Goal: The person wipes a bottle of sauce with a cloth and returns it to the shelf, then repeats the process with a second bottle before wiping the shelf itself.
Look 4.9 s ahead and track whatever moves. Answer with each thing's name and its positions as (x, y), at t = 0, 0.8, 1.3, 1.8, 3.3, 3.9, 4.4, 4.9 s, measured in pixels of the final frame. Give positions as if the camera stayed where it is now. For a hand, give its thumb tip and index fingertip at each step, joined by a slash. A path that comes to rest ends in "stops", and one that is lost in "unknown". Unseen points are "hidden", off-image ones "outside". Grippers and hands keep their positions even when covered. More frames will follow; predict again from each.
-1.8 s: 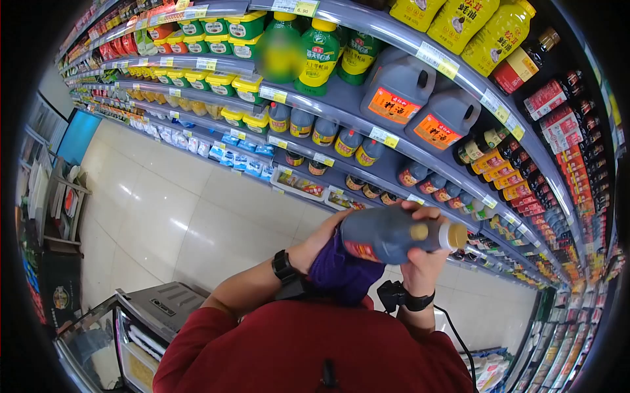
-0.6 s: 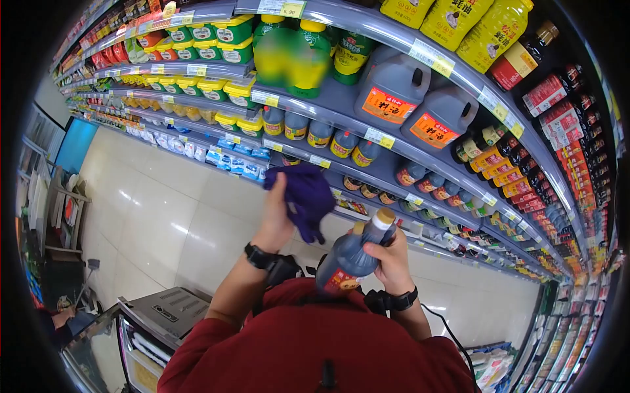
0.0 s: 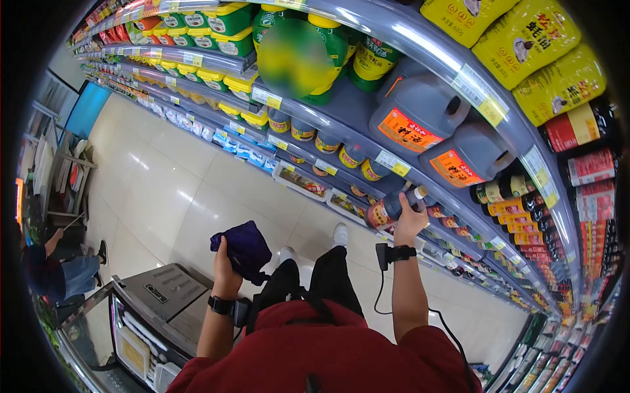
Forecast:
purple cloth: (246, 250) (278, 242) (280, 242) (275, 243) (256, 229) (264, 229) (276, 226) (269, 201)
gold-capped sauce bottle with red label: (394, 206) (408, 200) (415, 198) hidden hidden hidden hidden hidden
left hand: (223, 236)/(238, 234) (256, 229)/(270, 229) (256, 230)/(270, 227) (252, 233)/(269, 230) (235, 211)/(254, 211) (242, 214)/(259, 211) (252, 208)/(270, 206) (245, 181)/(265, 181)
right hand: (403, 194)/(410, 193) (406, 180)/(415, 177) (412, 180)/(416, 178) (412, 175)/(417, 173) (378, 210)/(374, 206) (381, 172)/(381, 172) (388, 167)/(391, 163) (387, 168)/(392, 162)

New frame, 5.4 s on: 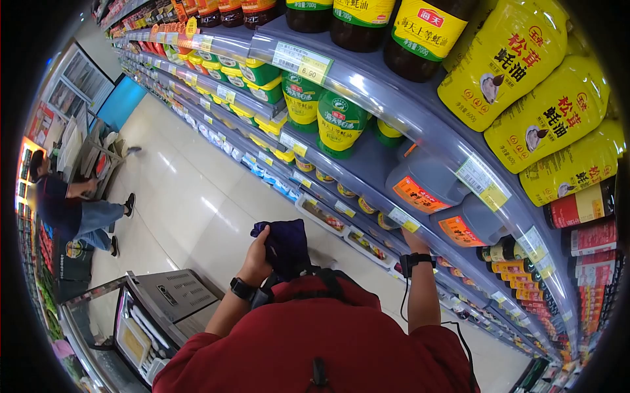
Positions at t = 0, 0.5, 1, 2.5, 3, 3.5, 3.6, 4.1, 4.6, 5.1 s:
purple cloth: (284, 247) (282, 251) (311, 230) (327, 312) (317, 305) (312, 288) (319, 250) (334, 229) (360, 285) (248, 279)
red-capped soy sauce bottle with yellow label: (389, 220) (386, 229) (348, 267) (353, 292) (359, 278) (361, 274) (363, 278) (373, 278) (294, 296) (271, 332)
right hand: (401, 220)/(408, 211) (385, 237)/(387, 226) (365, 279)/(367, 265) (391, 325)/(377, 236) (396, 286)/(369, 250) (417, 272)/(391, 233) (429, 268)/(382, 236) (418, 280)/(383, 234) (328, 348)/(365, 298) (348, 299)/(322, 255)

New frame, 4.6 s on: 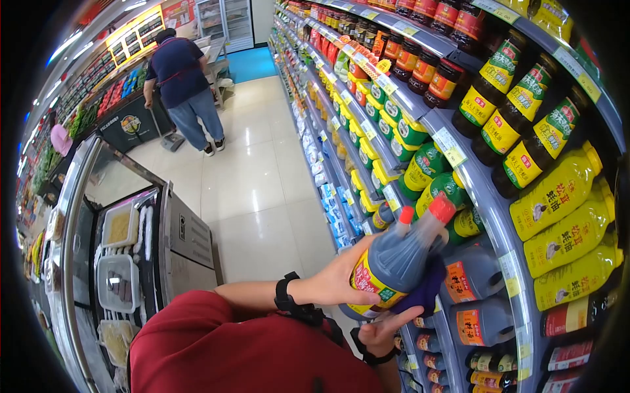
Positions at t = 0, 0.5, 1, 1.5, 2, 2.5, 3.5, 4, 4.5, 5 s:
purple cloth: (425, 287) (336, 249) (339, 333) (303, 304) (280, 284) (279, 304) (273, 287) (251, 306) (281, 315) (329, 339)
red-capped soy sauce bottle with yellow label: (390, 265) (338, 291) (300, 311) (280, 309) (249, 289) (235, 289) (209, 258) (238, 253) (282, 272) (342, 324)
left hand: (381, 302)/(390, 236) (311, 317)/(342, 272) (271, 324)/(311, 294) (266, 330)/(278, 284) (242, 311)/(248, 265) (212, 290)/(258, 277) (197, 289)/(219, 234) (230, 290)/(240, 233) (283, 301)/(293, 250) (328, 344)/(356, 307)
right hand: (362, 333)/(422, 299) (413, 293)/(407, 260) (347, 328)/(360, 308) (318, 309)/(331, 289) (298, 286)/(303, 268) (284, 283)/(298, 262) (273, 279)/(280, 253) (289, 278)/(289, 256) (326, 292)/(308, 276) (362, 327)/(352, 317)

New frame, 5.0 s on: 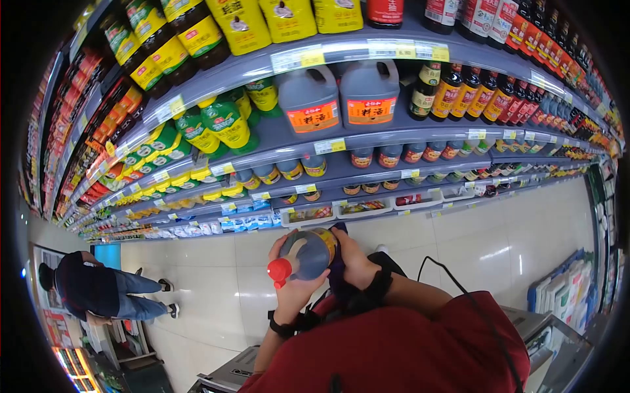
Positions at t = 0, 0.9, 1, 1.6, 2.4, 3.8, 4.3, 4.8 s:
purple cloth: (340, 265) (422, 196) (438, 203) (447, 251) (441, 258) (432, 259) (430, 259) (467, 231)
red-capped soy sauce bottle with yellow label: (306, 254) (365, 205) (351, 206) (341, 183) (343, 166) stops
left hand: (329, 273)/(289, 237) (374, 220)/(358, 194) (362, 215)/(347, 199) (347, 177)/(337, 174) (349, 158)/(343, 165) (326, 158)/(317, 156) (324, 159)/(315, 158) (320, 163)/(310, 163)
right hand: (333, 229)/(320, 237) (433, 175)/(419, 183) (449, 182)/(438, 187) (468, 236)/(454, 238) (463, 248)/(450, 249) (454, 247)/(441, 250) (451, 246)/(438, 248) (491, 235)/(475, 229)

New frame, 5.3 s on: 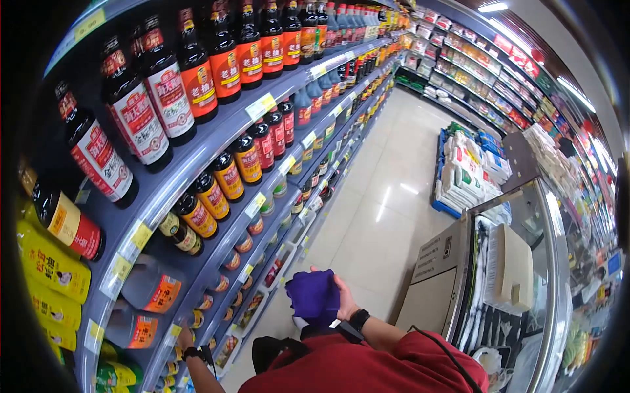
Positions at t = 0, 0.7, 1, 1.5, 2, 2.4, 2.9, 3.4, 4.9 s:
purple cloth: (313, 296) (285, 356) (286, 383) (285, 380) (289, 378) (287, 381) (279, 385) hidden outside
red-capped soy sauce bottle with yellow label: hidden (167, 380) (167, 380) (167, 380) (167, 380) (167, 380) (174, 365) (173, 368) outside
left hand: (183, 321)/(184, 327) (188, 335)/(177, 327) (188, 352)/(174, 343) (183, 341)/(172, 340) (175, 335)/(180, 336) (174, 341)/(175, 340) (185, 338)/(180, 336) (176, 335)/(177, 337) outside
right hand: (336, 270)/(311, 271) (310, 343)/(288, 342) (312, 372)/(290, 370) (312, 370)/(291, 365) (317, 369)/(297, 363) (314, 371)/(294, 365) (303, 374)/(285, 370) unknown

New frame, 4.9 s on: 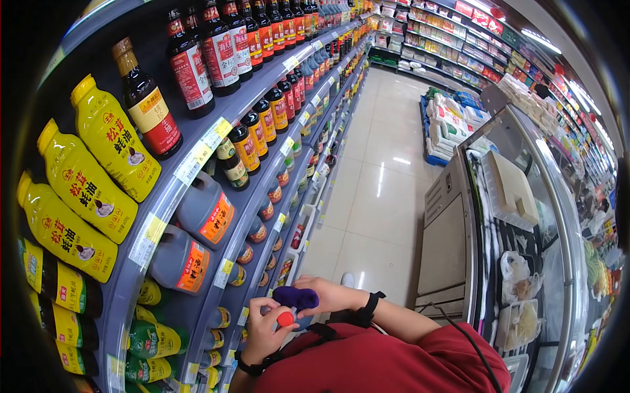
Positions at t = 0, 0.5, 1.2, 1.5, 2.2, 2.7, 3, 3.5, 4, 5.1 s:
purple cloth: (296, 298) (304, 278) (315, 260) (306, 271) (288, 302) (278, 311) (279, 259) (274, 274) (299, 283) (279, 307)
red-capped soy sauce bottle with yellow label: (290, 316) (296, 311) (286, 297) (272, 296) (242, 290) (223, 283) (263, 297) (240, 306) (259, 291) (218, 302)
left hand: (298, 326)/(288, 312) (262, 309)/(265, 283) (294, 327)/(281, 294) (283, 327)/(261, 289) (255, 318)/(241, 287) (242, 321)/(219, 284) (288, 335)/(252, 291) (266, 348)/(239, 308) (261, 335)/(243, 286) (266, 333)/(202, 297)
right hand: (301, 318)/(293, 298) (295, 293)/(286, 273) (302, 270)/(301, 252) (292, 304)/(292, 269) (288, 348)/(272, 307) (283, 358)/(267, 332) (293, 309)/(261, 277) (305, 306)/(269, 283) (283, 329)/(271, 270) (293, 350)/(261, 310)

